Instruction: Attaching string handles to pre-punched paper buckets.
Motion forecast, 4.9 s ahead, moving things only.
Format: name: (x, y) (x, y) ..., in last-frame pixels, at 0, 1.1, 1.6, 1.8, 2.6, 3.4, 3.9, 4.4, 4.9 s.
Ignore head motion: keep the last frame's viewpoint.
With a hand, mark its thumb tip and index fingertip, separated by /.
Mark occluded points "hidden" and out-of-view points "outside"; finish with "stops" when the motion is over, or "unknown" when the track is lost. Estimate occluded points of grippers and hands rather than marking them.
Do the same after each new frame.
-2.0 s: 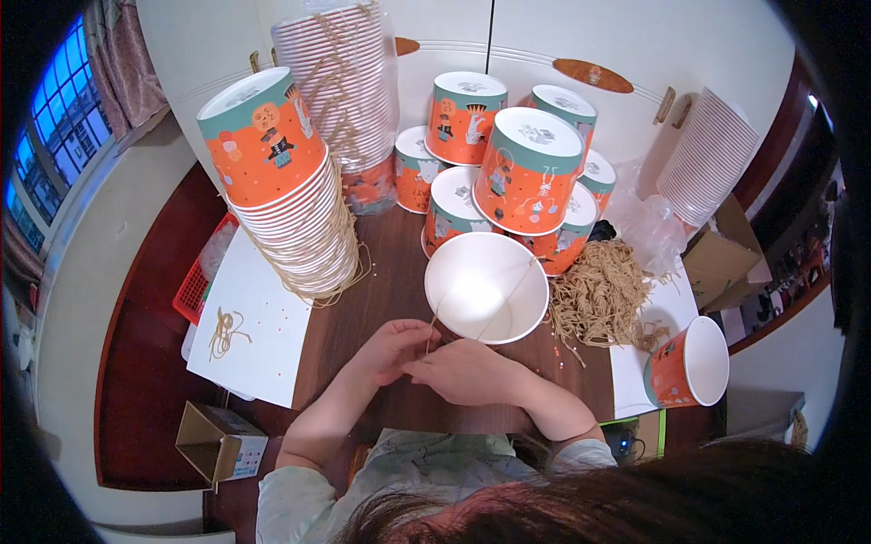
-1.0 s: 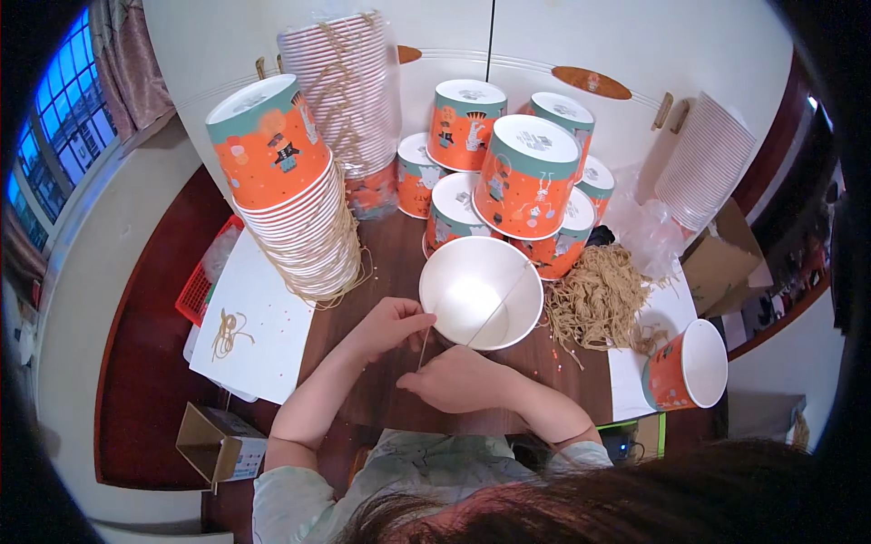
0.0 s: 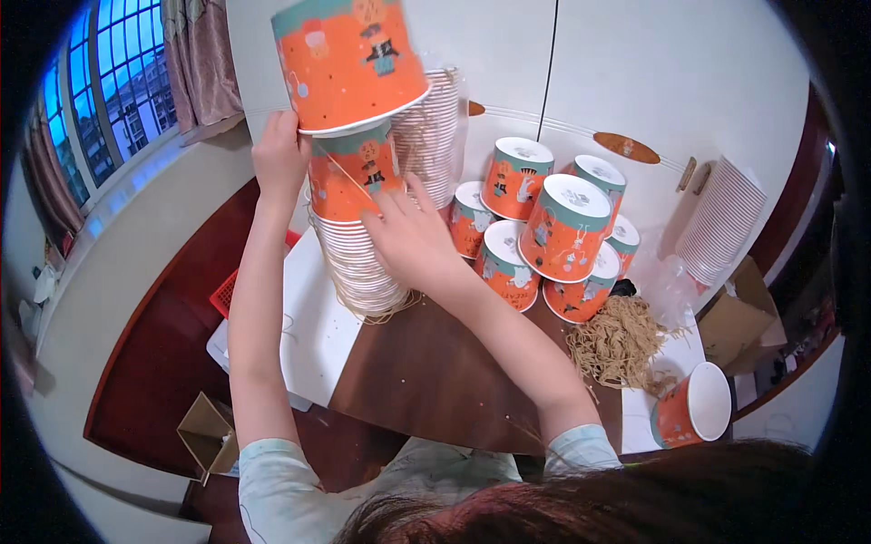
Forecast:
orange paper bucket with string handle: (350, 63) (355, 161) stops
orange paper bucket: (565, 228) (565, 228) (566, 228) (561, 222) (524, 254) (491, 255) (480, 255) (494, 261) (506, 262)
left hand: (308, 132)/(300, 127) (359, 208)/(305, 168) (417, 228)/(398, 198) (459, 240)/(447, 216) (499, 302)/(507, 281) (498, 301)/(495, 294) (511, 310)/(502, 300) (488, 299)/(491, 279) (445, 255)/(443, 240)
right hand: (385, 233)/(380, 218) (381, 294)/(376, 280) (581, 233)/(588, 216) (591, 233)/(598, 224) (570, 267)/(583, 255) (502, 316)/(511, 290) (492, 329)/(512, 270) (495, 317)/(554, 244) (508, 306)/(564, 267)

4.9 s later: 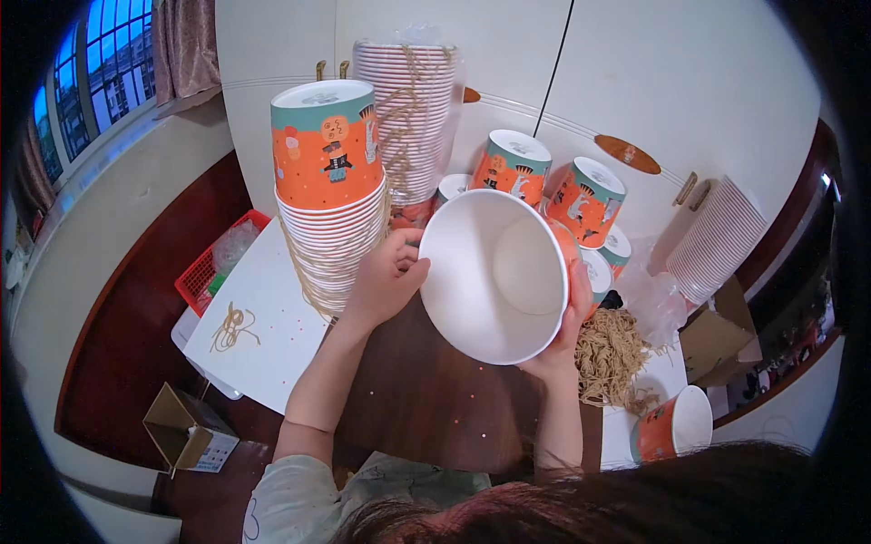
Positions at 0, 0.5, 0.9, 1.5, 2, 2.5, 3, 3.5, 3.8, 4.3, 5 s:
orange paper bucket: (498, 276) (468, 311) (440, 404) (442, 412) (441, 401) (441, 381) (471, 356) (473, 358) (483, 368) (493, 373) (493, 373)
piece of tan string: hidden hidden hidden hidden hidden hidden hidden (547, 365) (539, 337) (505, 319) (495, 330)
left hand: (427, 260)/(426, 243) (415, 245)/(412, 242) (457, 333)/(461, 326) (457, 349)/(463, 338) (453, 331)/(453, 323) (448, 314)/(443, 308) (436, 313)/(432, 305) (436, 319)/(441, 305) (452, 330)/(453, 312) (495, 355)/(507, 323) (498, 347)/(504, 328)
right hand: (496, 325)/(571, 294) (482, 385)/(508, 358) (515, 347)/(500, 336) (488, 364)/(482, 347) (499, 360)/(489, 347) (528, 335)/(519, 321) (549, 345)/(549, 332) (552, 358)/(546, 346) (552, 312)/(551, 306) (520, 321)/(519, 306) (515, 327)/(516, 314)

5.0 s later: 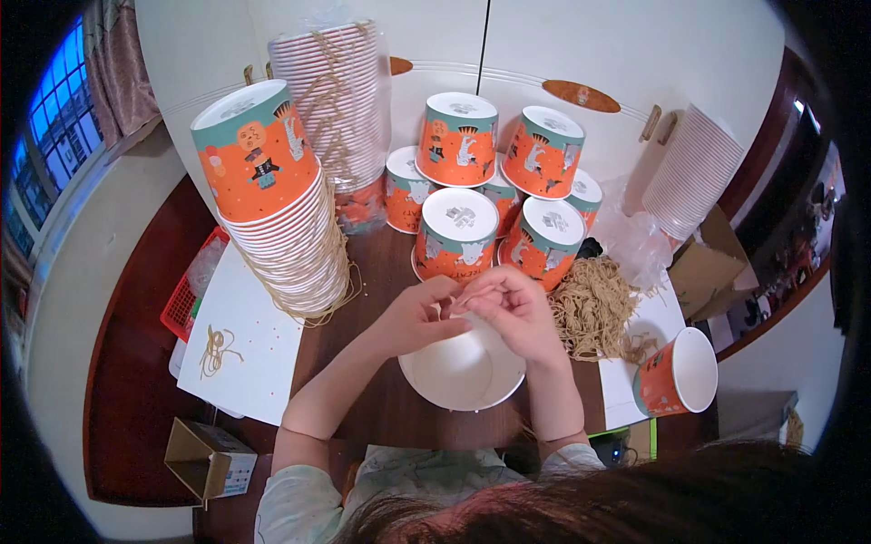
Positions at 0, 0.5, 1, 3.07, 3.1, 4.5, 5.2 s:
orange paper bucket: (463, 354) (463, 354) (463, 349) (452, 348) (451, 347) (473, 338) (474, 335)
piece of tan string: (457, 306) (500, 274) (464, 310) (411, 309) (411, 309) (433, 306) (422, 315)
left hand: (466, 322)/(469, 302) (428, 303)/(429, 306) (423, 307)/(431, 298) (390, 323)/(398, 318) (392, 323)/(400, 319) (432, 312)/(431, 308) (422, 309)/(418, 300)
right hand: (476, 300)/(474, 286) (571, 249)/(574, 244) (511, 304)/(508, 274) (410, 319)/(414, 314) (412, 319)/(415, 315) (450, 308)/(445, 302) (427, 318)/(437, 309)

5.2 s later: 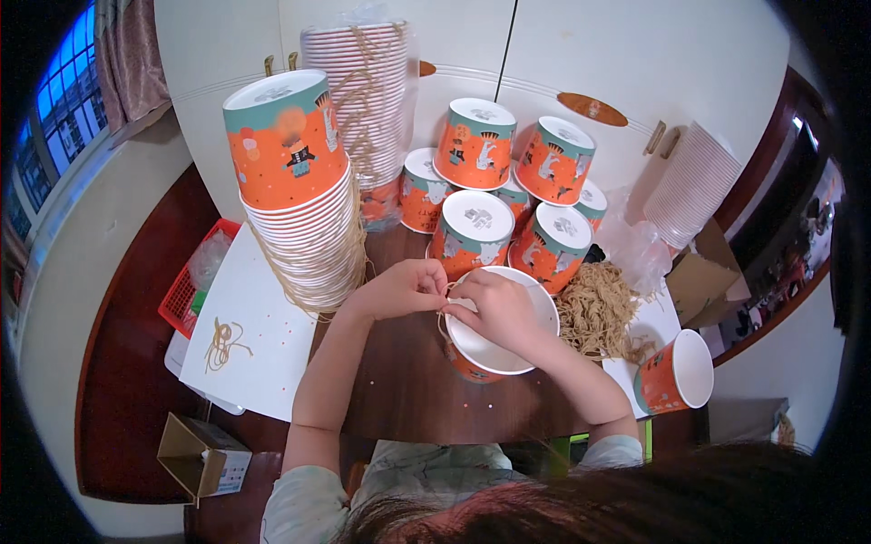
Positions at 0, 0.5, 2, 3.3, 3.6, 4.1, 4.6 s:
piece of tan string: (444, 310) (445, 299) (451, 293) (449, 301) (455, 293) (446, 301) (443, 303)
left hand: (444, 304)/(440, 296) (437, 308)/(428, 294) (445, 302)/(446, 296) (446, 291)/(451, 272) (444, 306)/(450, 294) (440, 280)/(440, 280) (436, 283)/(434, 283)
right hand: (449, 314)/(458, 305) (456, 307)/(464, 303) (455, 303)/(464, 299) (455, 304)/(457, 292) (463, 290)/(464, 285) (460, 302)/(459, 300) (468, 303)/(469, 300)

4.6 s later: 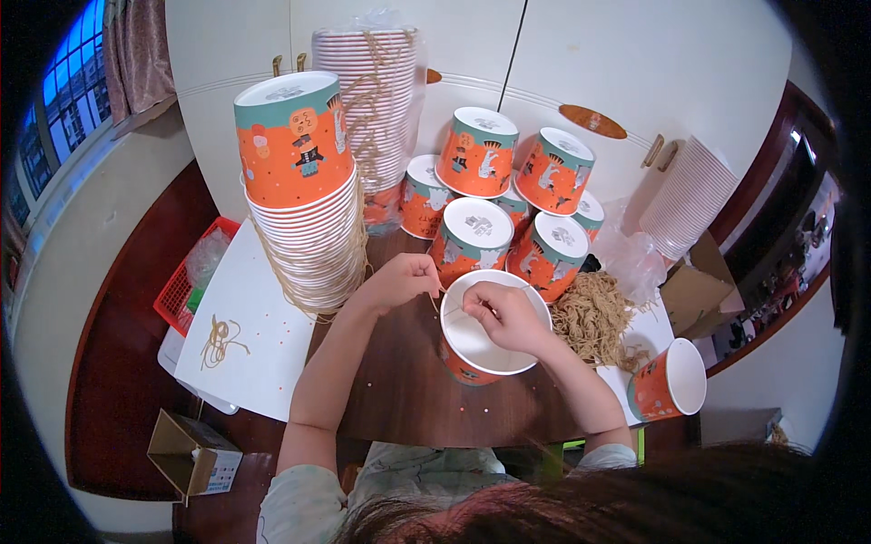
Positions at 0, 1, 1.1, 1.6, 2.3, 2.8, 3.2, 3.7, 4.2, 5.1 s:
orange paper bucket: (495, 330) (495, 330) (495, 330) (490, 337) (475, 335) (483, 335) (522, 307) (505, 310) (513, 314) (520, 314)
piece of tan string: (444, 307) (432, 363) (432, 364) (422, 394) (466, 425) (510, 420) (490, 388) (472, 375) (478, 380) (478, 378)
left hand: (437, 287)/(435, 287) (423, 395)/(430, 396) (424, 395)/(431, 396) (426, 393)/(431, 396) (421, 308)/(412, 312) (490, 286)/(488, 279) (466, 318)/(455, 314) (454, 323)/(444, 316) (461, 337)/(453, 332) (460, 337)/(462, 338)
right hand: (468, 308)/(469, 305) (415, 436)/(401, 421) (414, 438)/(401, 424) (413, 466)/(412, 460) (540, 476)/(528, 478) (640, 443)/(632, 448) (484, 332)/(477, 330) (477, 332)/(479, 332) (475, 328)/(473, 329) (474, 340)/(480, 335)

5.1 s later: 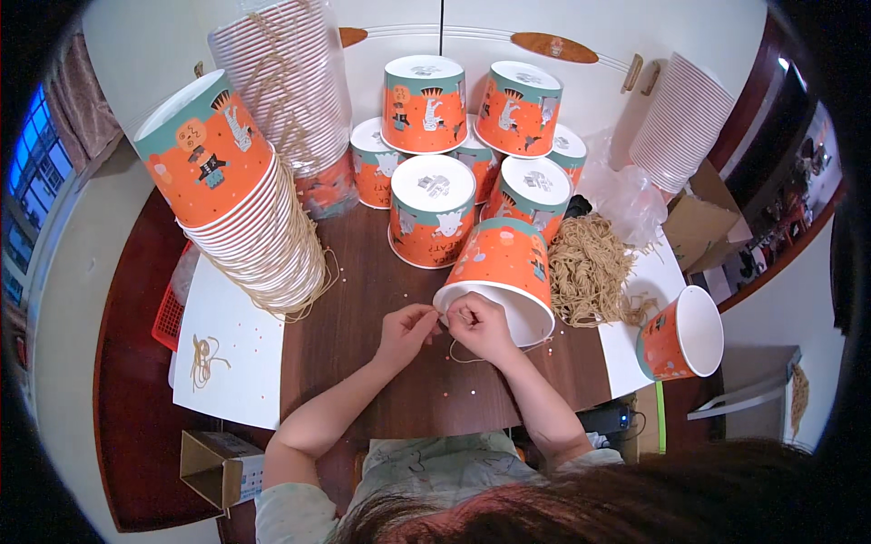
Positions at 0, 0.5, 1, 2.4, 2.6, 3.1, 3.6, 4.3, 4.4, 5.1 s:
piece of tan string: (460, 358) (460, 351) (460, 350) (470, 362) (470, 362) (472, 363) (472, 362) (472, 363) (472, 363) (524, 349)
left hand: (434, 314)/(437, 314) (431, 306)/(436, 328) (433, 312)/(435, 321) (443, 321)/(436, 317) (443, 322)/(437, 318) (444, 322)/(436, 321) (444, 324)/(438, 319) (428, 306)/(432, 294) (431, 307)/(436, 295) (422, 301)/(426, 300)

